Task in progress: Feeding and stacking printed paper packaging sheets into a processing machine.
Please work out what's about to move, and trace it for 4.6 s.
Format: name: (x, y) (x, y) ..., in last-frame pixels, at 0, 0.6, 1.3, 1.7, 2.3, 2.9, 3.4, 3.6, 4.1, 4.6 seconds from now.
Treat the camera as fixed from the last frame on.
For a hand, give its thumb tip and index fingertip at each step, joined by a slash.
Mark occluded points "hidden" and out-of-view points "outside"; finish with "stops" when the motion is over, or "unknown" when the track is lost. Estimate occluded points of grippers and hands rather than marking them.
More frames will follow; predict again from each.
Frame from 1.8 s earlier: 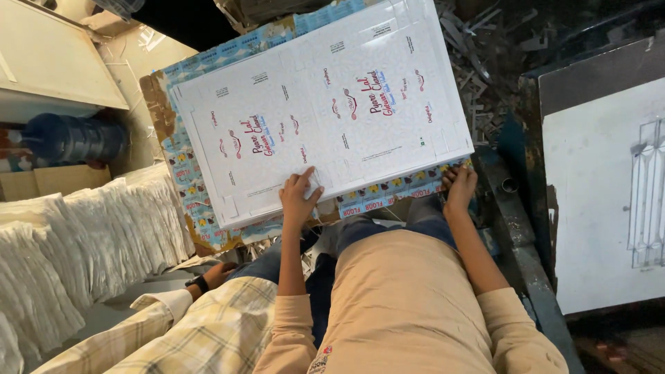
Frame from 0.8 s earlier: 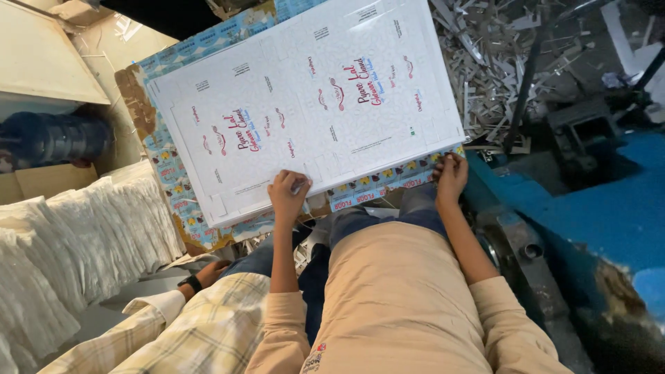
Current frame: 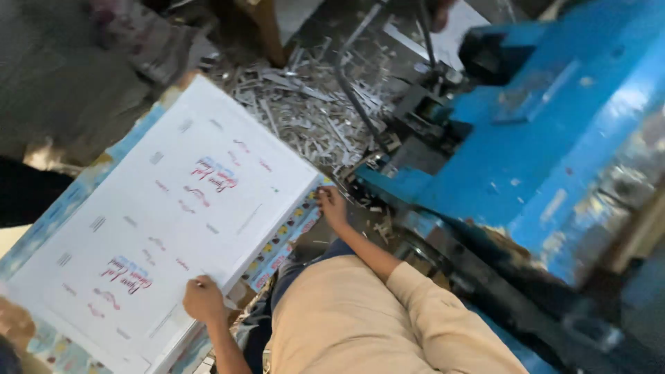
thin paper strip: hidden (202, 275) (198, 274) (194, 274) (194, 266) (197, 267) (198, 260) (200, 261) (197, 257) (184, 259)
left hand: (198, 274)/(201, 283) (220, 285)/(216, 285) (211, 273)/(211, 281) (206, 273)/(204, 277) (206, 270)/(200, 274) (206, 270)/(205, 274) (209, 267)/(205, 269) (207, 267)/(207, 271) (206, 274)/(203, 265) (206, 270)/(187, 266)
right hand: (321, 190)/(319, 188) (323, 193)/(320, 192) (323, 193)/(321, 192) (321, 193)/(319, 190) (321, 189)/(324, 185) (313, 198)/(319, 186) (314, 196)/(319, 183) (314, 198)/(319, 183) stops

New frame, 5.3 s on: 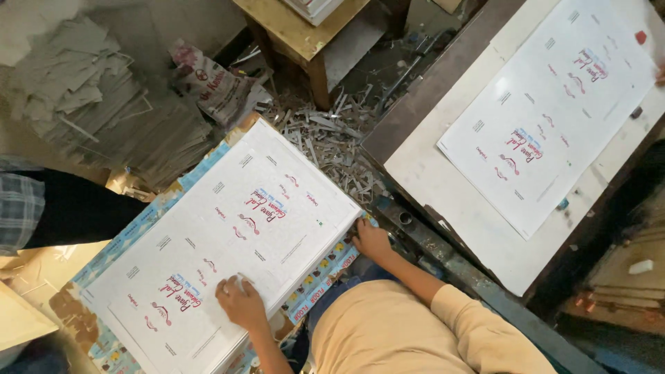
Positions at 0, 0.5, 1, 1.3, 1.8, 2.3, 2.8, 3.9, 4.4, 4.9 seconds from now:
white printed packaging sheet: (556, 109) (556, 109) (556, 109) (556, 109) hidden hidden hidden (337, 184) (215, 251) (193, 253)
left hand: (245, 280)/(235, 276) (322, 271)/(314, 259) (290, 267)/(258, 262) (304, 267)/(271, 259) (303, 268)/(270, 260) (301, 268)/(275, 257) (450, 336)/(474, 288) (173, 226)/(167, 222) (83, 315)/(78, 318) (75, 316)/(67, 317)
right hand: (353, 238)/(361, 219) (353, 238)/(360, 222) (354, 232)/(362, 227) (354, 251)/(352, 239) (347, 261)/(344, 256) (360, 247)/(357, 237) (390, 266)/(387, 254) (439, 218)/(426, 216) (355, 225)/(356, 222) (348, 222)/(349, 216)

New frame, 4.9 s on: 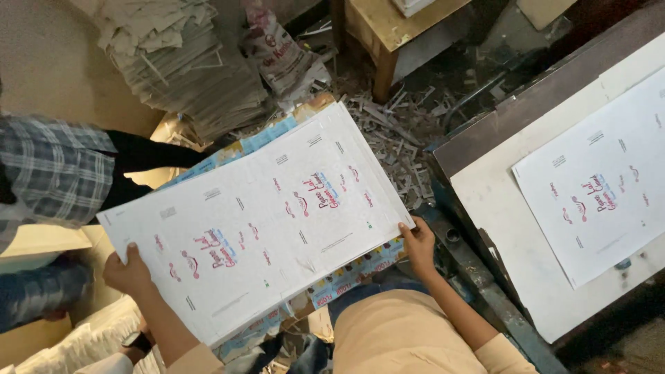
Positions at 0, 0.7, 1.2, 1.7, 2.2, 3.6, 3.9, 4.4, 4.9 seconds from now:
white printed packaging sheet: (265, 220) (262, 222) (254, 219) (262, 219) (287, 217) hidden hidden hidden hidden
white printed packaging sheet: (603, 182) (603, 182) (603, 182) (603, 182) (603, 182) (266, 225) (263, 227) (262, 217) (256, 214)
left hand: (134, 247)/(127, 245) (162, 252)/(141, 251) (169, 254)/(146, 258) (168, 263)/(148, 270) (374, 257)/(377, 236) (143, 265)/(134, 267) (145, 244)/(135, 241) (150, 236)/(138, 235) (153, 240)/(137, 239)
right hand: (401, 224)/(401, 218) (395, 223)/(403, 213) (389, 218)/(397, 207) (388, 213)/(396, 195) (388, 214)/(399, 197) (395, 212)/(397, 208) (396, 242)/(399, 237) (398, 228)/(403, 224) (392, 212)/(400, 196)

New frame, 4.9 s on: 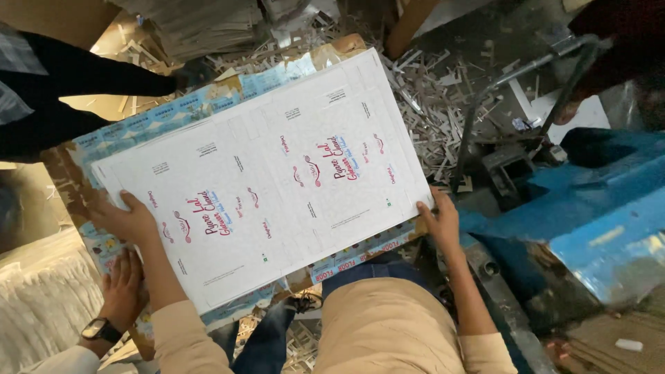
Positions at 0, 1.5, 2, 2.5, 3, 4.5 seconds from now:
white printed packaging sheet: (268, 185) (321, 189) (321, 189) (321, 189) (321, 189) hidden
white printed packaging sheet: (608, 210) (608, 210) (577, 170) (273, 180) (278, 207) (307, 183)
left hand: (122, 193)/(100, 190) (584, 255)/(581, 228) (489, 152)/(482, 148) (92, 172)/(80, 167) (103, 222)/(94, 217) (336, 234)/(320, 215)
right hand: (419, 204)/(431, 188) (435, 296)/(445, 268) (515, 291)/(485, 274) (475, 223)/(468, 218) (441, 210)/(445, 205) (429, 215)/(434, 203)

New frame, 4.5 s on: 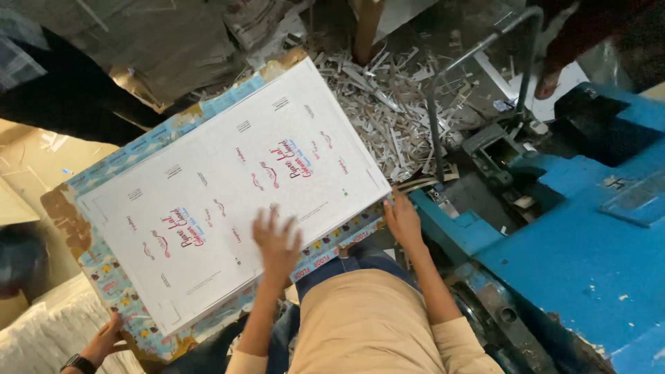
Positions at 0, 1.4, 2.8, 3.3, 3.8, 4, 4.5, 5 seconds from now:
left hand: (294, 231)/(274, 215) (368, 222)/(364, 209) (326, 230)/(306, 210) unknown
right hand: (386, 202)/(391, 190) (439, 282)/(440, 278) (409, 266)/(415, 266) (409, 264)/(414, 267) (419, 268)/(424, 270) (423, 268)/(425, 272) (443, 281)/(446, 280) (448, 273)/(453, 271)

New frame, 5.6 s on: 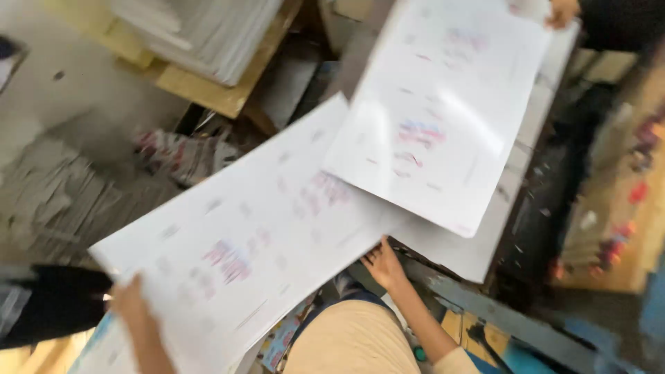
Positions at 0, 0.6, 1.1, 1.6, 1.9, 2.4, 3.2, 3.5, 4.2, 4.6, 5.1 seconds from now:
white printed packaging sheet: (265, 229) (174, 327) (172, 329) (183, 327) (188, 321) (201, 295) (201, 295) (201, 295) (201, 295) hidden hidden
white printed packaging sheet: (442, 93) (442, 93) (442, 93) (442, 93) (442, 93) (442, 93) (442, 93) (482, 113) (472, 142) (264, 234) (154, 341)
left hand: (138, 275)/(130, 277) outside outside outside outside (266, 311)/(265, 306) (476, 355)/(495, 300) (420, 187)/(412, 179) (381, 169)/(376, 164) (134, 283)/(114, 282) outside
right hand: (383, 238)/(369, 238) (306, 247)/(307, 240) (301, 247)/(302, 241) (299, 252)/(303, 244) (297, 253)/(300, 236) (296, 255)/(301, 242) (361, 300)/(369, 281) (373, 291)/(378, 276) (427, 266)/(417, 262) (402, 252)/(381, 255) (294, 239)/(295, 234)

